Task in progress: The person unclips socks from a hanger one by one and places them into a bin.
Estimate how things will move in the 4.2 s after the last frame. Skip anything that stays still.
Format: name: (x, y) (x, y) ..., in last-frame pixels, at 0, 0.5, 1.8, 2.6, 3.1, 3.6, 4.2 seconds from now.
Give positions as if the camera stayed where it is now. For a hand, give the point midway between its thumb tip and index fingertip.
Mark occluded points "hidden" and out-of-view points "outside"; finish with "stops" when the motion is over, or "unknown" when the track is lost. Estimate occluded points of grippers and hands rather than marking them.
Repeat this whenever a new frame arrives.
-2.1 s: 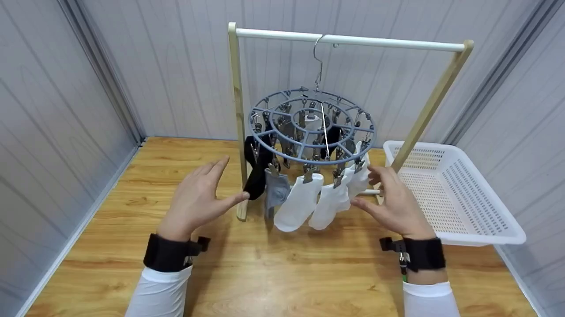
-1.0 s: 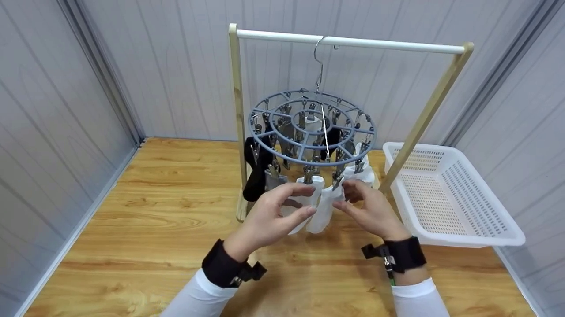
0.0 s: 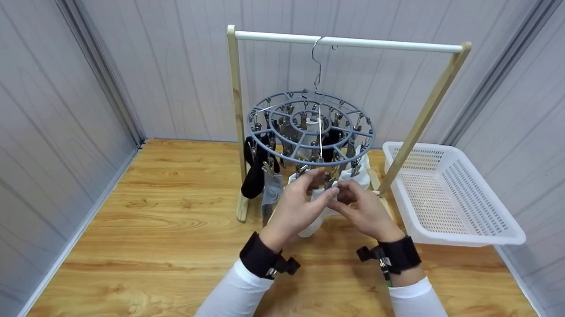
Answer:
white ankle sock: (315, 220) (320, 215) (325, 217) (350, 221) (369, 209) (381, 198) (391, 194)
right hand: (327, 196) (324, 197) (329, 204) (350, 210) (369, 195) (386, 185) (397, 179)

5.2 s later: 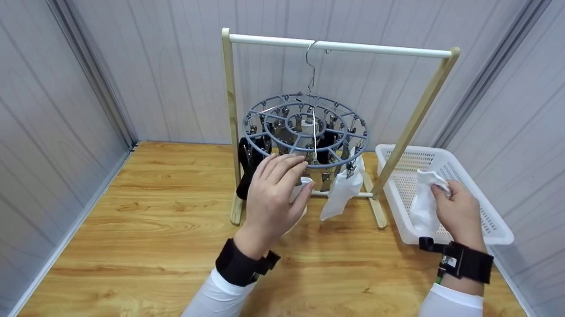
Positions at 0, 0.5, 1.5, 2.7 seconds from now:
white ankle sock: (426, 203) (414, 207) (410, 204) hidden
right hand: (432, 187) (413, 197) (412, 189) (386, 173)

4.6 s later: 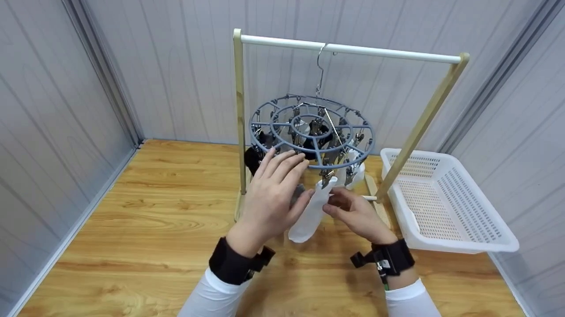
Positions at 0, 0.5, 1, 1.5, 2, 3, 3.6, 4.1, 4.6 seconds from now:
white ankle sock: (312, 214) (315, 217) (317, 219) (315, 220) (313, 219) (312, 221) (313, 221) (315, 222) (328, 218)
left hand: (307, 172) (309, 173) (317, 184) (315, 180) stops
right hand: (321, 199) (317, 202) (315, 203) (315, 204) (314, 205) (315, 207) (318, 211) (320, 211) (333, 211)

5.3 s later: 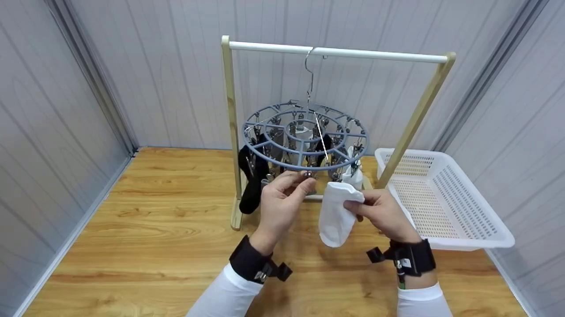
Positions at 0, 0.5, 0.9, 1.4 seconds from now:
white ankle sock: (338, 214) (346, 209) (349, 208) (375, 203)
left hand: (311, 179) (309, 182) (298, 176) (290, 165)
right hand: (344, 204) (354, 202) (357, 200) (379, 186)

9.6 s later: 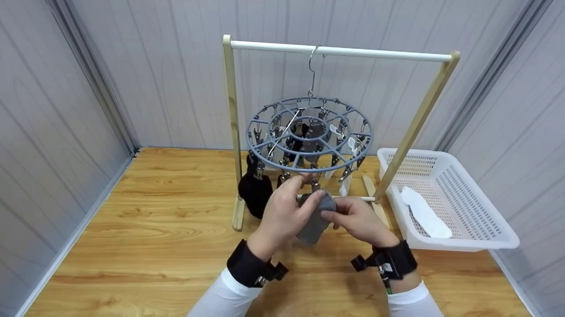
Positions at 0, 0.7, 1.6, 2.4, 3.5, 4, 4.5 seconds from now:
gray ankle sock: (317, 217) (314, 218) (315, 219) (318, 220) (330, 220) (335, 218) (339, 215)
left hand: (316, 183) (313, 182) (314, 185) (313, 186) (308, 183) (307, 177) (298, 172)
right hand: (320, 215) (317, 216) (320, 213) (322, 215) (334, 211) (339, 208) (341, 205)

